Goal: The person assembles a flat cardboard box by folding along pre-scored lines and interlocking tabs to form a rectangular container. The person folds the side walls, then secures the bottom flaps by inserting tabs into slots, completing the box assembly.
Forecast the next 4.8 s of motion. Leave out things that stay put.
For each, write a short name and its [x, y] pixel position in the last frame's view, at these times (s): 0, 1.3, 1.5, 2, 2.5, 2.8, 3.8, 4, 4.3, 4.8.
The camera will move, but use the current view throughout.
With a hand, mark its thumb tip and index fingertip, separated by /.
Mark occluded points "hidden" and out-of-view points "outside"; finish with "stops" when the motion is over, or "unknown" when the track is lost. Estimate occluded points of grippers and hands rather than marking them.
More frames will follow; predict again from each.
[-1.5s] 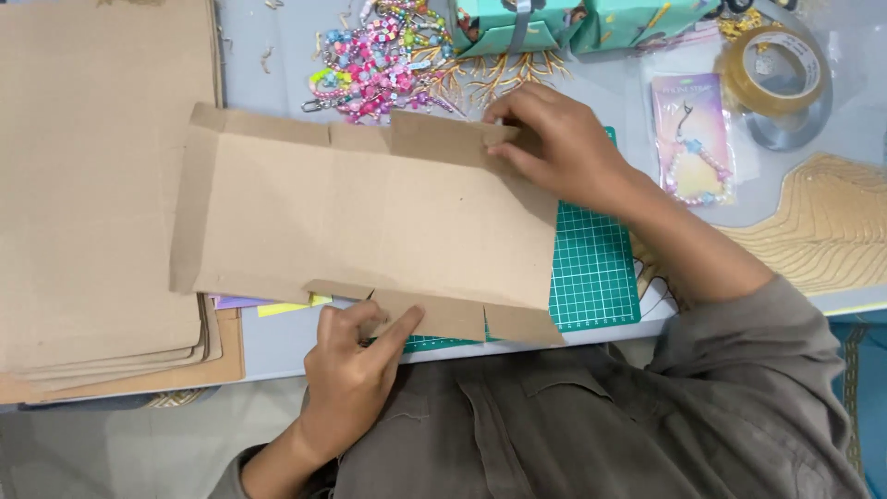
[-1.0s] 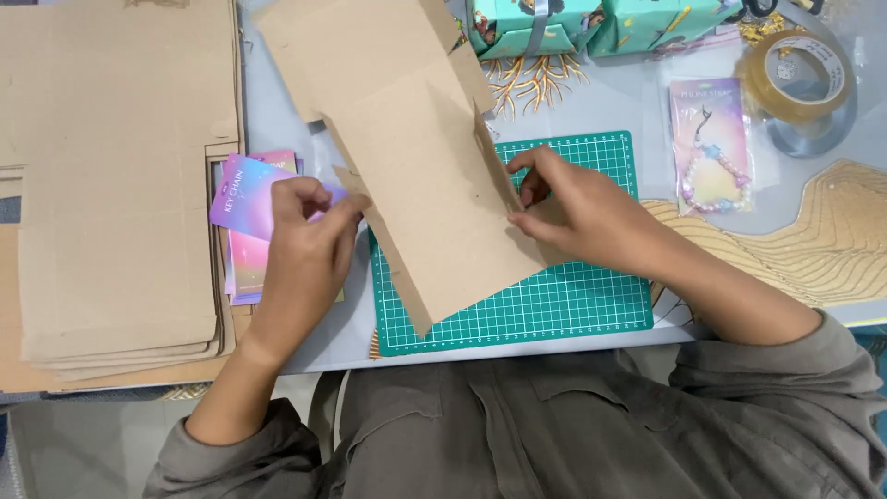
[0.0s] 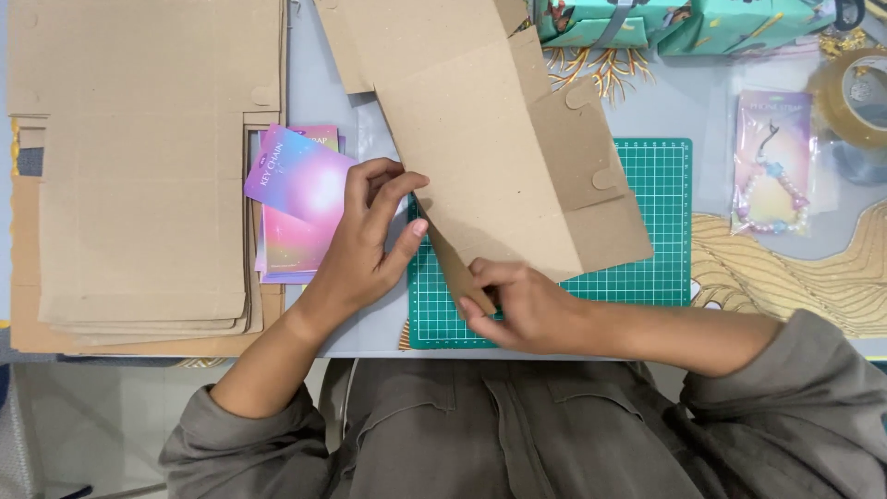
brown cardboard folding box: [464, 122] [456, 94] [458, 94] [454, 94] stops
left hand: [419, 222]/[427, 179] [416, 226]/[426, 219] [423, 235]/[425, 219] [429, 245]/[392, 173] [424, 247]/[385, 178] [426, 252]/[394, 185] [427, 254]/[379, 194] [426, 259]/[382, 201] [425, 250]/[387, 198] [431, 258]/[389, 205]
right hand: [460, 303]/[471, 303] [466, 246]/[439, 186] [461, 243]/[436, 197] [449, 235]/[431, 207] [448, 236]/[437, 212] [447, 239]/[436, 215] [457, 256]/[435, 233] [457, 257]/[436, 233] [461, 254]/[439, 229] [453, 257]/[436, 235]

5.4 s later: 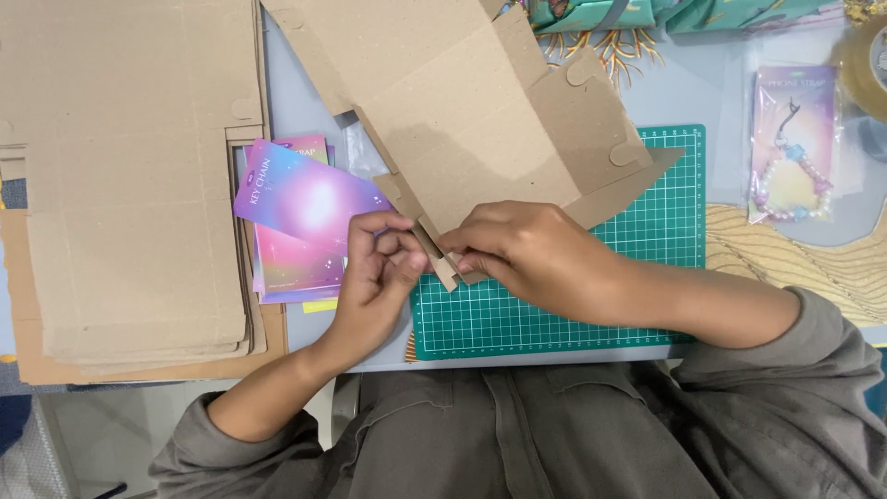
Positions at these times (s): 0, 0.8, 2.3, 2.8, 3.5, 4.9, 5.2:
brown cardboard folding box: [441, 104] [449, 109] [425, 134] [417, 138] [422, 161] [436, 106] [411, 135]
left hand: [421, 261]/[401, 224] [448, 270]/[453, 273] [515, 232]/[516, 227] [509, 223]/[521, 203] [471, 336]/[484, 312] [515, 235]/[493, 223] [502, 291]/[489, 269]
right hand: [456, 260]/[446, 250] [489, 284]/[463, 267] [571, 230]/[563, 227] [558, 267]/[544, 266] [532, 256]/[520, 239] [519, 223]/[521, 217] [507, 276]/[506, 264]

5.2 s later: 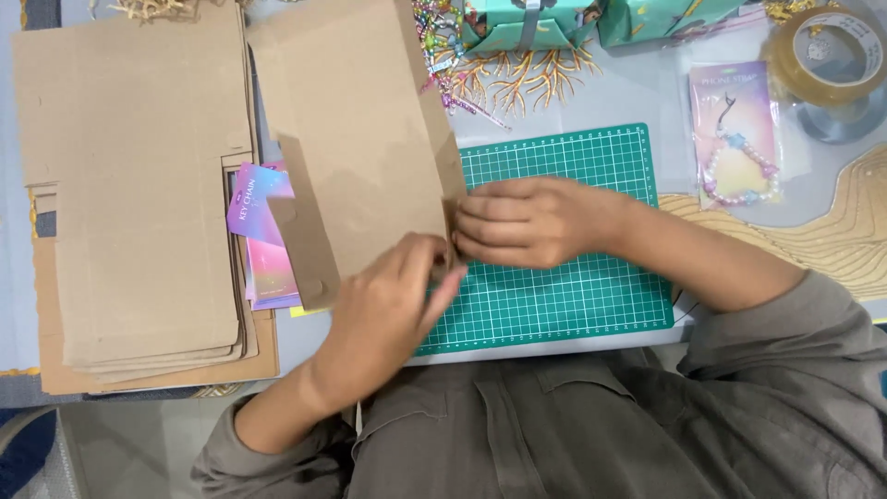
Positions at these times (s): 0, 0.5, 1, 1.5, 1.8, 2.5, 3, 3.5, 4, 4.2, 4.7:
brown cardboard folding box: [360, 136] [363, 116] [371, 114] [373, 114] [377, 111] [385, 109] [389, 112] [389, 108] [371, 107] [367, 109] [358, 118]
left hand: [455, 271]/[441, 252] [457, 229]/[439, 222] [458, 244]/[450, 228] [472, 237]/[460, 239] [474, 236]/[460, 238] [459, 233]/[453, 223] [452, 228]/[452, 229] [460, 246]/[462, 228] [453, 251]/[447, 221] [462, 247]/[459, 214] [463, 245]/[462, 217]
right hand: [455, 256]/[456, 246] [471, 222]/[468, 217] [473, 219]/[473, 217] [471, 216]/[474, 219] [472, 220]/[473, 220] [471, 235]/[470, 232] [469, 235]/[468, 232] [471, 235]/[471, 233] [475, 222]/[469, 225] [470, 224]/[472, 230] [468, 226]/[467, 230]

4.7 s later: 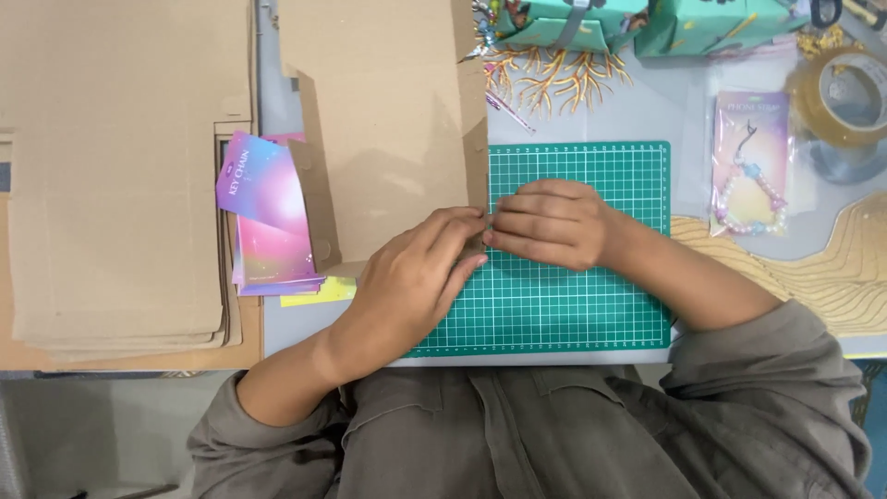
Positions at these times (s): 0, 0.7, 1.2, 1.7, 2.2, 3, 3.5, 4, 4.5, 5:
brown cardboard folding box: [388, 108] [402, 124] [434, 121] [408, 164] [417, 172] [442, 150] [439, 147] [431, 137] [438, 135] [457, 136]
left hand: [483, 256]/[485, 226] [434, 197]/[436, 173] [488, 55]/[506, 67] [462, 122]/[467, 115] [477, 122]/[499, 119] [350, 190]/[312, 216] [376, 185]/[358, 168] [381, 173]/[380, 182] [378, 166]/[382, 171] [393, 217]/[368, 186]
right hand: [487, 235]/[486, 238] [577, 129]/[573, 111] [550, 137]/[550, 115] [541, 161]/[538, 138] [534, 165]/[532, 136] [534, 140]/[544, 132] [524, 164]/[539, 101] [418, 308]/[384, 264] [427, 289]/[392, 238] [421, 286]/[419, 249]

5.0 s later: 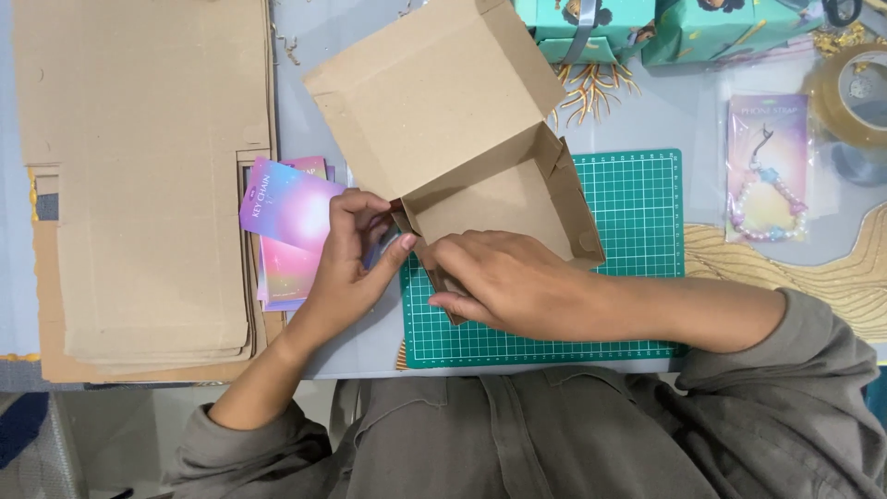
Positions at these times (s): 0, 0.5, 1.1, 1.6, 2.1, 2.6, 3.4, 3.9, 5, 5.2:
brown cardboard folding box: [464, 159] [475, 165] [473, 172] [466, 173] [466, 174] [466, 175] [471, 174] [474, 181] [471, 191] [479, 189]
left hand: [405, 237]/[380, 209] [408, 243]/[371, 226] [411, 234]/[420, 231] [411, 243]/[419, 237] [404, 243]/[415, 246] [406, 248]/[407, 259] [407, 241]/[404, 250] [406, 248]/[404, 261] [421, 264]/[411, 261] [414, 265]/[407, 249]
right hand: [433, 305]/[431, 268] [427, 218]/[433, 214] [445, 228]/[436, 228] [439, 226]/[434, 228] [439, 232]/[437, 234] [442, 232]/[438, 235] [438, 230]/[436, 225] [436, 233]/[426, 232] [441, 260]/[436, 248] [451, 253]/[444, 242]

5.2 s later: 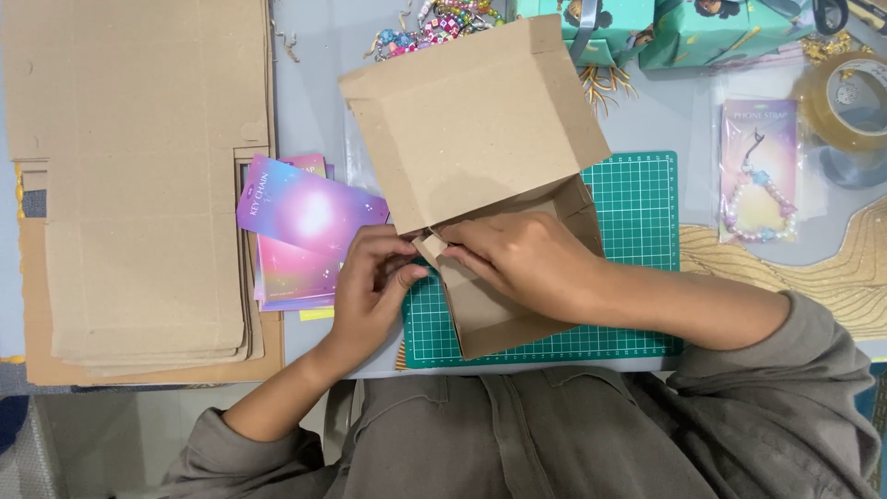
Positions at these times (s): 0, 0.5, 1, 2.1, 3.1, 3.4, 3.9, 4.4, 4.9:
brown cardboard folding box: [482, 189] [479, 191] [477, 194] [444, 179] [442, 190] [437, 190] [441, 190] [444, 182] [437, 193]
left hand: [417, 264]/[410, 249] [429, 264]/[437, 262] [433, 271]/[445, 268] [471, 189]/[494, 175] [504, 153]/[505, 171] [508, 163]/[507, 176] [523, 150]/[507, 169] [427, 206]/[419, 191] [397, 293]/[383, 245]
right hand: [454, 252]/[447, 241] [453, 255]/[446, 252] [462, 273]/[456, 264] [534, 183]/[540, 178] [537, 173]/[521, 186] [530, 180]/[518, 191] [518, 184]/[520, 178] [518, 172]/[540, 167] [515, 170]/[517, 172]

